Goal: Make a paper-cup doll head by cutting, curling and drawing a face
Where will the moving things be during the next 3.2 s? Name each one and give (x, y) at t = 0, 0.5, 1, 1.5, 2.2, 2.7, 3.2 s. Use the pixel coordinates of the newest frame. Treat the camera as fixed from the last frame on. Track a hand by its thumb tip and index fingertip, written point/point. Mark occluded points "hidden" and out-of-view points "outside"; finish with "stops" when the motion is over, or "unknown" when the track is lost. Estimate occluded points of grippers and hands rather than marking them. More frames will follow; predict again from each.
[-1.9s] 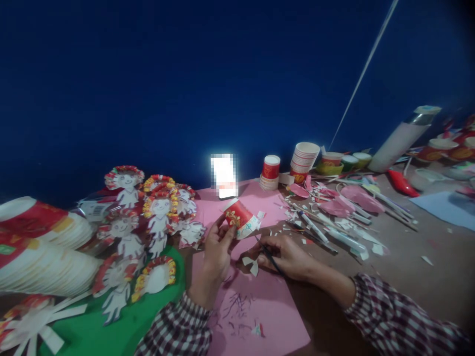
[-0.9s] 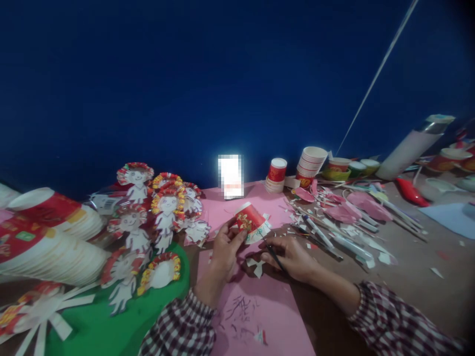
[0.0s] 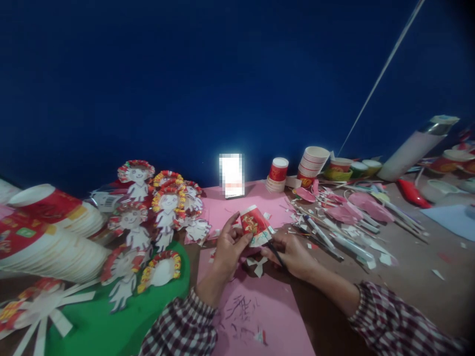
left hand: (252, 232)/(238, 213) (251, 231)/(237, 213) (246, 226)/(231, 212) (243, 225)/(240, 215) (247, 228)/(244, 215) (241, 227)/(238, 217) (238, 225)/(235, 212)
right hand: (259, 253)/(264, 253) (259, 252)/(262, 253) (258, 258)/(263, 256) (263, 262)/(264, 263) (266, 267)/(264, 264) (266, 260)/(261, 260) (266, 263)/(260, 261)

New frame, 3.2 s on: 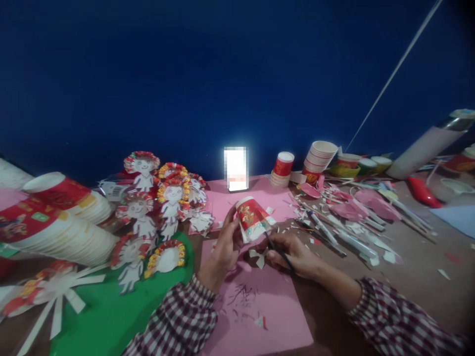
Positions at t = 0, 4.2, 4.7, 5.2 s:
red paper cup with fringe cuts: (253, 219) hidden (243, 221) (243, 220)
black-handled scissors: (276, 249) (268, 256) stops
right hand: (268, 255)/(262, 253) (260, 268)/(255, 258) stops

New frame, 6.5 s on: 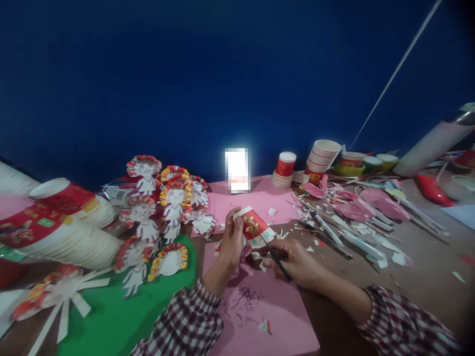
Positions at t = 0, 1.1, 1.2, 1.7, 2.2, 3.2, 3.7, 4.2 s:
red paper cup with fringe cuts: (255, 227) (259, 227) (260, 227) (248, 223) (235, 221) (244, 223) (244, 223) (250, 225)
left hand: (239, 216)/(241, 211) (242, 216)/(243, 210) (242, 216)/(243, 210) (238, 218)/(236, 208) (224, 218)/(220, 210) (227, 217)/(234, 213) (226, 215)/(233, 212) (233, 215)/(238, 214)
right hand: (261, 266)/(271, 264) (261, 261)/(266, 259) (260, 261)/(268, 260) (261, 265)/(263, 260) (269, 272)/(268, 268) (265, 269)/(266, 266) (265, 269)/(266, 267) (264, 264)/(261, 261)

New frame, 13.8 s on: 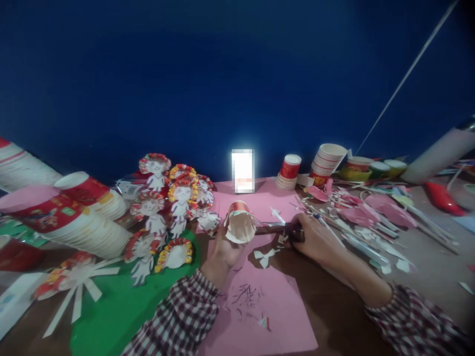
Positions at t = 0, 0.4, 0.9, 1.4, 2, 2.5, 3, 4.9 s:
red paper cup with fringe cuts: hidden (239, 225) (244, 227) (218, 243) outside (205, 311) (254, 259) (274, 255)
black-handled scissors: (285, 227) (283, 225) (283, 226) (283, 233) (285, 246) (290, 264) (315, 267) (315, 267)
right hand: (292, 238)/(293, 226) (290, 236)/(286, 220) (285, 234)/(282, 221) (286, 234)/(285, 227) (290, 242)/(289, 228) (291, 266)/(287, 251) (267, 271)/(268, 242) (281, 250)/(282, 237)

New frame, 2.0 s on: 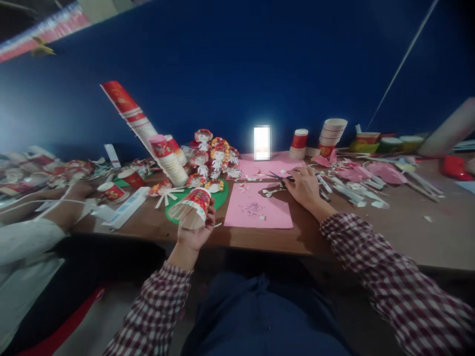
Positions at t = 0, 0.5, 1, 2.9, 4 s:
red paper cup with fringe cuts: (193, 208) (230, 198) (259, 183) (272, 183) (266, 186)
black-handled scissors: (281, 179) (280, 183) (295, 184) stops
left hand: (196, 205)/(206, 196) (224, 192)/(234, 188) (251, 180)/(252, 176) (272, 196)/(263, 180) (260, 186)/(261, 181)
right hand: (285, 178)/(287, 172) (282, 188)/(282, 182) (267, 190)/(269, 175) (278, 181)/(281, 177) (274, 182)/(274, 178)

